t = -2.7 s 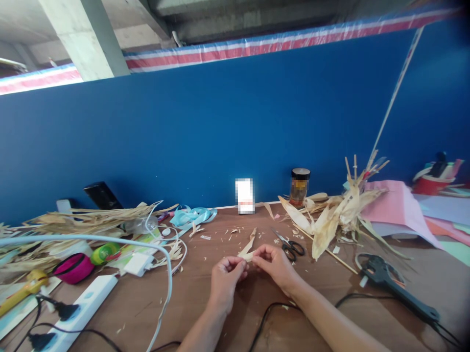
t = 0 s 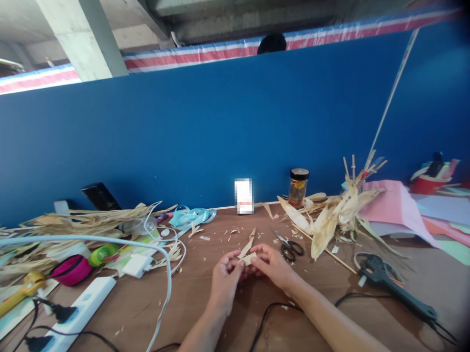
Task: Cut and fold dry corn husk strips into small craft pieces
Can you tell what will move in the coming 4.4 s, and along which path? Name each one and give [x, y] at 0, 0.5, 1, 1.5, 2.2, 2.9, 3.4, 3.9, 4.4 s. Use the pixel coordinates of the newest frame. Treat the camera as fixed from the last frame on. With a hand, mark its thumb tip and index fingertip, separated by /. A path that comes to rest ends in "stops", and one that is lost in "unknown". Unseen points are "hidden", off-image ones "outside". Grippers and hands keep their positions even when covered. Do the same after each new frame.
left hand: [245, 261]/[241, 253] [247, 263]/[245, 255] [247, 263]/[249, 266] [243, 263]/[243, 250] [246, 262]/[242, 252] [250, 263]/[250, 269] stops
right hand: [252, 259]/[252, 255] [253, 257]/[251, 262] [252, 261]/[251, 265] [256, 256]/[254, 261] [255, 256]/[254, 253] [253, 259]/[252, 254] [252, 259]/[253, 254] [258, 248]/[252, 253] [252, 262]/[253, 255]

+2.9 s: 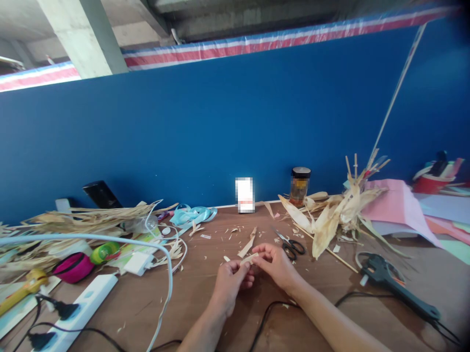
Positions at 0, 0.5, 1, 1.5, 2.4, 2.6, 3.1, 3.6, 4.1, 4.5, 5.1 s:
left hand: [251, 262]/[252, 267] [250, 261]/[251, 267] [249, 260]/[251, 267] [251, 262]/[252, 270] [247, 259]/[248, 268] [253, 264]/[251, 267] [251, 263]/[250, 271] [249, 262]/[248, 259] [247, 260]/[247, 264] [251, 263]/[250, 267] [245, 259]/[244, 262]
right hand: [254, 258]/[254, 253] [254, 258]/[254, 253] [259, 247]/[253, 252] [253, 261]/[254, 254] [254, 258]/[256, 252] [254, 260]/[255, 253] [256, 259]/[255, 254] [257, 258]/[257, 252] [258, 256]/[253, 251] [260, 256]/[255, 247] [266, 249]/[262, 245]

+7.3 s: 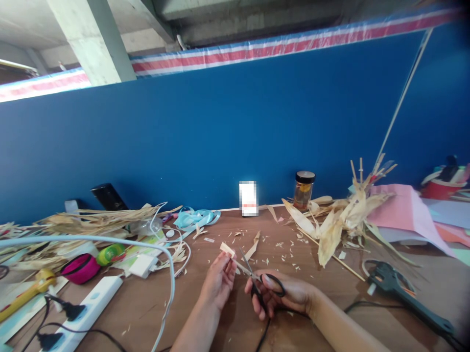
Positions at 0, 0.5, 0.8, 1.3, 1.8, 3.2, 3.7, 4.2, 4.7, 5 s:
black-handled scissors: [258, 281] [258, 278] [259, 277] [258, 278] [258, 278] [257, 278] [258, 279] [258, 278] [258, 278] [269, 261]
right hand: [265, 276]/[252, 292] [265, 272]/[251, 288] [264, 270]/[251, 285] [263, 276]/[251, 287] [262, 277]/[251, 288] [260, 275]/[250, 287] [260, 274]/[250, 288] [258, 274]/[250, 288] [258, 277]/[251, 290] [263, 267]/[262, 259]

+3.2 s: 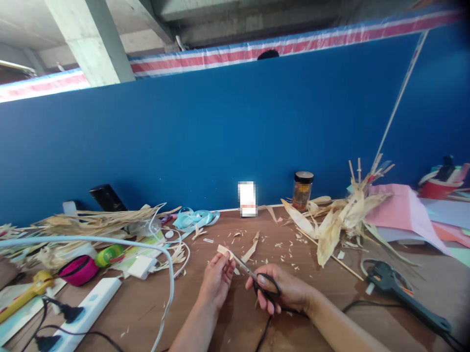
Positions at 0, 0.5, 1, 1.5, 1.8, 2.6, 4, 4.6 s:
small corn husk strip: [225, 251] [225, 251] [224, 251] [224, 251] [223, 251] [234, 258] [250, 272] [253, 269]
black-handled scissors: [256, 279] [256, 279] [257, 279] [257, 279] [268, 261] [280, 253] [286, 250] [286, 250]
left hand: [228, 255]/[228, 249] [228, 255]/[227, 249] [228, 255]/[227, 249] [228, 255]/[227, 249] [225, 254]/[224, 249] [236, 258]/[233, 256] [243, 261]/[247, 269] [228, 254]/[230, 249]
right hand: [259, 275]/[249, 288] [259, 275]/[249, 288] [257, 275]/[249, 289] [257, 277]/[250, 290] [262, 268]/[261, 259] [288, 248]/[288, 248] [258, 263]/[260, 270] [261, 260]/[262, 268]

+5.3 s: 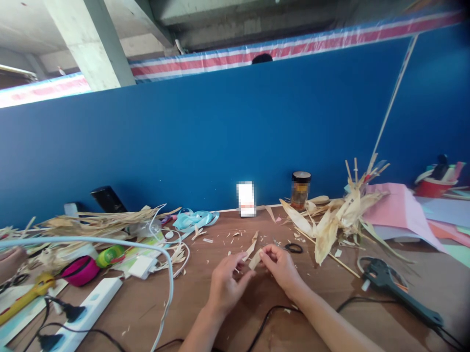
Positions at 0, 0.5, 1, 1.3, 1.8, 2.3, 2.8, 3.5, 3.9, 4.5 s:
left hand: [247, 269]/[246, 254] [248, 269]/[253, 265] [247, 266]/[250, 265] [247, 263]/[248, 262] [246, 263]/[246, 265] [246, 262]/[246, 266] [243, 259]/[239, 250] [250, 265]/[246, 254] [252, 266]/[250, 256] [252, 268]/[255, 261]
right hand: [261, 253]/[263, 257] [259, 255]/[262, 253] [256, 261]/[253, 261] [256, 259]/[254, 261] [256, 258]/[255, 260] [255, 259]/[256, 261] [258, 255]/[264, 251] [254, 263]/[256, 258] [255, 262]/[257, 258] [259, 258]/[257, 254]

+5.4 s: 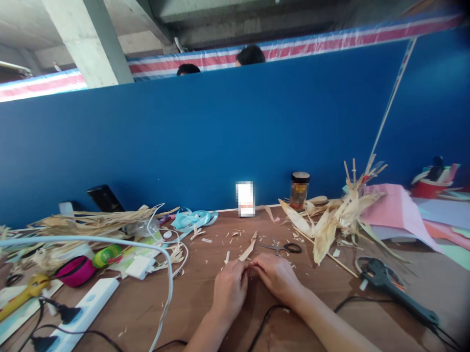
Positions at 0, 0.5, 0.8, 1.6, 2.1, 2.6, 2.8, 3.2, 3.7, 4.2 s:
small corn husk strip: [249, 262] [250, 261] [250, 260] [249, 262] [248, 263] [243, 261] [243, 261] [241, 259] [232, 252] [246, 259]
black-handled scissors: [281, 248] [281, 248] [281, 248] [281, 248] [281, 248] [278, 253] [278, 252] [286, 240] [259, 253] [258, 257]
left hand: [245, 271]/[252, 269] [243, 267]/[248, 268] [243, 266]/[248, 268] [249, 270]/[254, 267] [245, 267]/[250, 266] [243, 264]/[248, 262] [243, 264]/[249, 263] [243, 261]/[245, 260] [233, 255]/[234, 254] [246, 262]/[246, 264]
right hand: [257, 267]/[253, 270] [260, 260]/[258, 263] [260, 257]/[259, 261] [257, 263]/[254, 268] [266, 251]/[264, 256] [292, 246]/[288, 244] [294, 249]/[288, 245] [288, 243]/[280, 235] [265, 260]/[254, 243] [253, 268]/[252, 253]

